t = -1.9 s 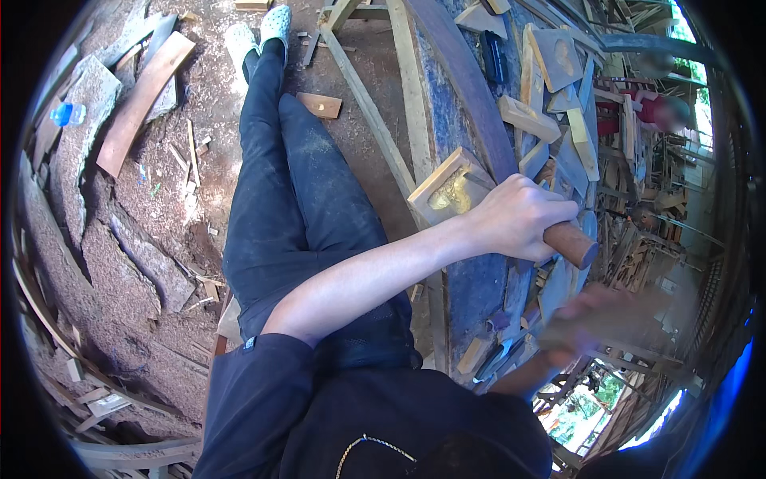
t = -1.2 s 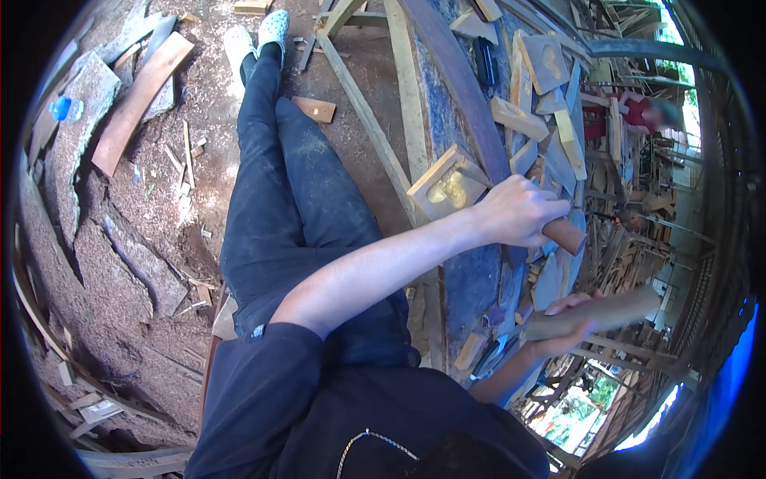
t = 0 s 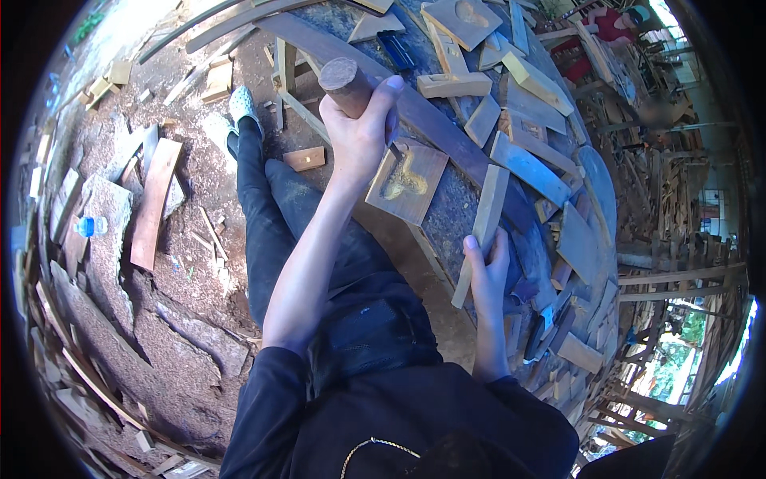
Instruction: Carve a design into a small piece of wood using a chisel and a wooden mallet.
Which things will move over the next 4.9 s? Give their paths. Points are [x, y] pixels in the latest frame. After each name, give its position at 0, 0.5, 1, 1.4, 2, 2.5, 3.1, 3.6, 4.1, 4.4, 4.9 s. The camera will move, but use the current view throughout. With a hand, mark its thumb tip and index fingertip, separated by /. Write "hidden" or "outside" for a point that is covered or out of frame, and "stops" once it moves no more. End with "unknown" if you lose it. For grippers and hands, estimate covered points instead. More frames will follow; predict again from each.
chisel with round wooden handle: [357, 99] [362, 123] [360, 113] [370, 124] [376, 127] [374, 154] [359, 144] [387, 154] [392, 138] [416, 129] [444, 122]
flat wooden stick mallet: [481, 234] [463, 234] [439, 222] [441, 222] [449, 219] [473, 244] [460, 211] [462, 210] [456, 197] [484, 185] [509, 210]
small wood block with yellow carved design: [407, 180] [407, 180] [407, 180] [407, 180] [412, 180] [419, 191] [415, 176] [423, 182] [404, 175] [422, 181] [394, 174]
left hand: [396, 80]/[376, 99] [397, 100]/[383, 118] [391, 90]/[385, 111] [408, 114]/[388, 129] [417, 123]/[397, 132] [410, 145]/[392, 154] [393, 120]/[378, 136] [420, 126]/[411, 140] [428, 111]/[421, 137] [446, 112]/[438, 119] [490, 132]/[477, 131]
right hand: [467, 237]/[477, 230] [450, 241]/[460, 233] [430, 223]/[431, 214] [434, 221]/[431, 209] [449, 214]/[441, 207] [468, 236]/[471, 231] [455, 206]/[460, 197] [459, 204]/[459, 193] [442, 197]/[450, 189] [465, 191]/[478, 180] [509, 204]/[503, 190]

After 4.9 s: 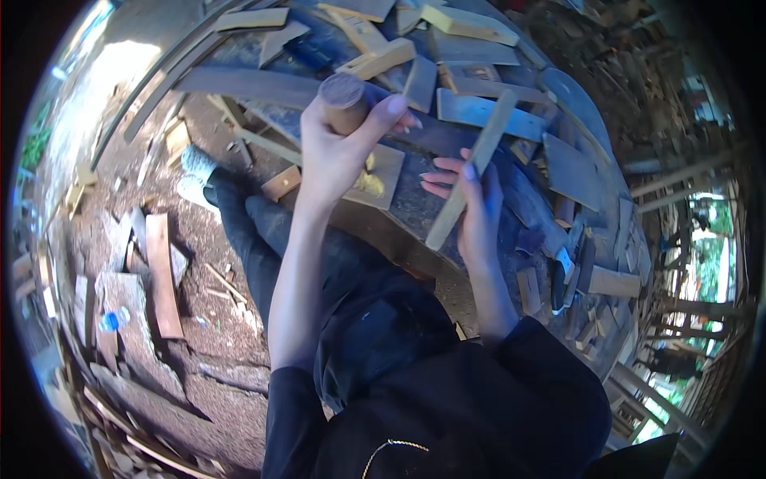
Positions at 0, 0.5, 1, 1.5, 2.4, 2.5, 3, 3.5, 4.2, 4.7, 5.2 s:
chisel with round wooden handle: [348, 113] [350, 117] [404, 117] [436, 129] [443, 127] [445, 127] [447, 125] [456, 124] [460, 118] [355, 86] [347, 121]
flat wooden stick mallet: [473, 168] [465, 168] [560, 131] [700, 167] [685, 147] [630, 158] [684, 164] [574, 128] [629, 158] [584, 157] [475, 175]
left hand: [400, 100]/[390, 104] [391, 93]/[381, 89] [436, 111]/[421, 95] [476, 127]/[453, 104] [485, 124]/[463, 107] [486, 124]/[463, 106] [489, 122]/[469, 104] [495, 121]/[472, 101] [499, 114]/[483, 96] [382, 73]/[374, 59] [378, 97]/[369, 91]
right hand: [467, 163]/[461, 149] [459, 166]/[456, 152] [581, 139]/[551, 103] [702, 158]/[657, 92] [673, 171]/[657, 107] [612, 166]/[597, 116] [651, 160]/[639, 113] [580, 155]/[577, 126] [599, 136]/[578, 117] [578, 163]/[572, 139] [469, 191]/[473, 177]

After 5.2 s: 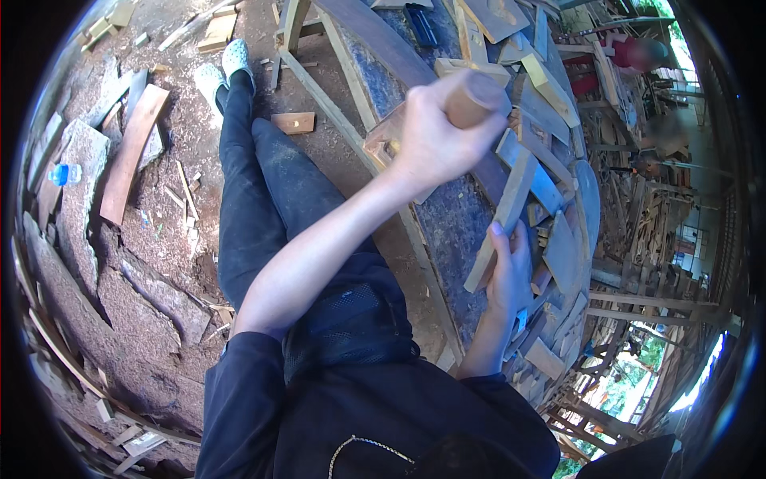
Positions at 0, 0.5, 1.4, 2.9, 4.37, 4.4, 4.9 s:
chisel with round wooden handle: [461, 110] [511, 168] [511, 148] [517, 162] [508, 162] stops
flat wooden stick mallet: [504, 216] [490, 255] [652, 278] [687, 286] [605, 206] [641, 222] [693, 328]
left hand: [503, 113]/[496, 102] [550, 178]/[538, 152] [552, 158]/[538, 129] [557, 168]/[545, 148] [547, 165]/[541, 149] stops
right hand: [495, 226]/[497, 215] [497, 227]/[502, 215] [653, 278]/[651, 236] [665, 295]/[679, 252] [677, 302]/[684, 259] [676, 296]/[680, 256] [681, 332]/[690, 286]

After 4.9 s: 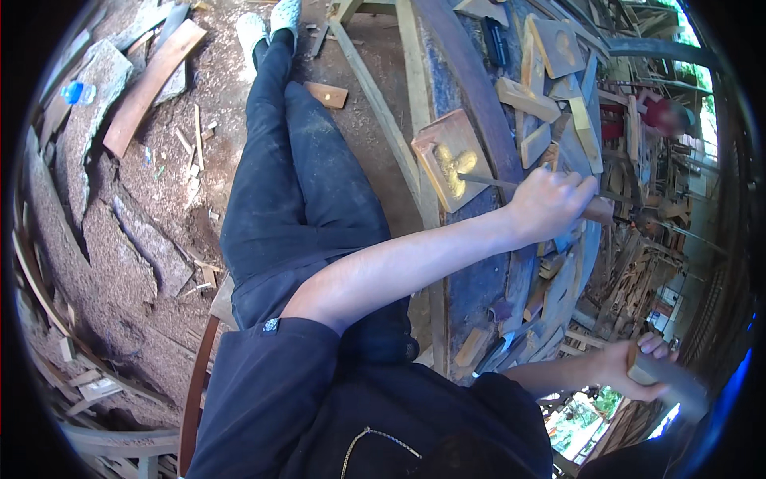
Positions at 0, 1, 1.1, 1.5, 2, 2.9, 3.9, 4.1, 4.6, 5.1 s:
chisel with round wooden handle: [546, 196] [544, 176] [546, 163] [496, 77] [509, 103] [544, 198] [546, 185] [544, 186] [544, 181] [548, 206]
flat wooden stick mallet: [667, 381] [632, 315] [632, 311] [586, 269] [483, 218] [480, 245] [625, 266] [677, 317] [644, 351] [621, 304]
left hand: [577, 210]/[578, 192] [575, 188]/[573, 171] [578, 167]/[574, 150] [531, 82]/[518, 85] [541, 118]/[527, 122] [557, 207]/[559, 190] [577, 200]/[577, 178] [572, 197]/[575, 180] [571, 188]/[573, 177] [571, 226]/[580, 212]
right hand: [657, 382]/[671, 345] [603, 310]/[624, 292] [602, 308]/[623, 292] [564, 283]/[571, 259] [466, 239]/[472, 231] [486, 237]/[495, 224] [597, 288]/[627, 273] [630, 307]/[645, 297] [637, 327]/[649, 317] [602, 301]/[612, 290]

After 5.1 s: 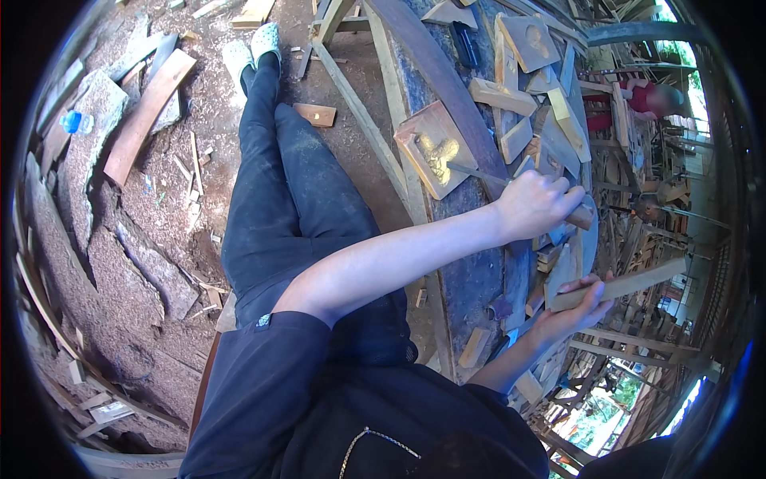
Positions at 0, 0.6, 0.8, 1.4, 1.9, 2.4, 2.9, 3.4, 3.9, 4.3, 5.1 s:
chisel with round wooden handle: [533, 196] [532, 185] [531, 179] [531, 180] [527, 181] [528, 179] [529, 176] [529, 171] [516, 163] [500, 78] [483, 101]
flat wooden stick mallet: [620, 285] [607, 261] [663, 322] [666, 316] [604, 235] [635, 262] [677, 320] [593, 227] [644, 275] [542, 231] [475, 194]
left hand: [559, 213]/[564, 197] [561, 200]/[563, 180] [561, 192]/[560, 170] [565, 196]/[562, 171] [556, 198]/[558, 175] [560, 191]/[560, 170] [560, 187]/[558, 168] [559, 176]/[560, 163] [545, 171]/[544, 155] [536, 79]/[525, 77] [518, 103]/[504, 117]
right hand: [598, 284]/[609, 273] [589, 261]/[599, 250] [645, 318]/[657, 293] [624, 320]/[634, 282] [598, 283]/[608, 259] [610, 282]/[608, 262] [653, 316]/[655, 276] [602, 260]/[607, 245] [622, 275]/[614, 259] [506, 244]/[523, 240] [451, 214]/[473, 209]

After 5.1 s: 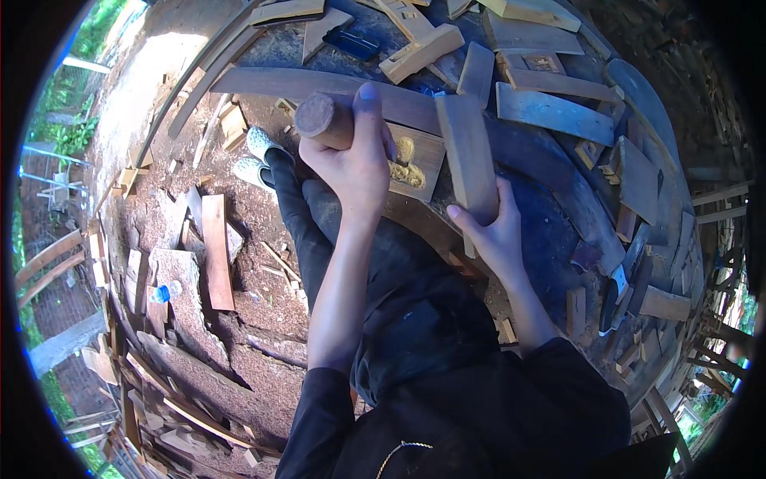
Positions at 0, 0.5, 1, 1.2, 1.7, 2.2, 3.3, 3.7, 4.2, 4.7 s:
chisel with round wooden handle: [336, 127] [480, 106] [471, 90] [469, 83] [487, 98] [473, 97] [280, 117] [266, 180] [276, 239] [312, 217]
flat wooden stick mallet: [469, 168] [663, 215] [684, 84] [568, 54] [669, 104] [689, 100] [535, 161] [464, 174] [475, 167] [474, 165]
small wood block with yellow carved design: [410, 163] [410, 163] [410, 163] [410, 163] [410, 163] [410, 163] [410, 163] [401, 160] [415, 181] [409, 179]
left hand: [370, 86]/[376, 112] [508, 99]/[481, 83] [500, 67]/[476, 55] [499, 59]/[473, 46] [525, 84]/[504, 67] [515, 76]/[485, 61] [298, 80]/[299, 85] [271, 143]/[279, 162] [291, 190]/[292, 209] [328, 168]/[320, 185]
right hand: [452, 208]/[482, 180] [589, 189]/[636, 121] [612, 99]/[629, 75] [574, 100]/[595, 77] [647, 123]/[653, 113] [672, 120]/[675, 104] [522, 190]/[530, 166] [455, 202]/[460, 182] [461, 190]/[472, 173] [460, 188]/[469, 173]

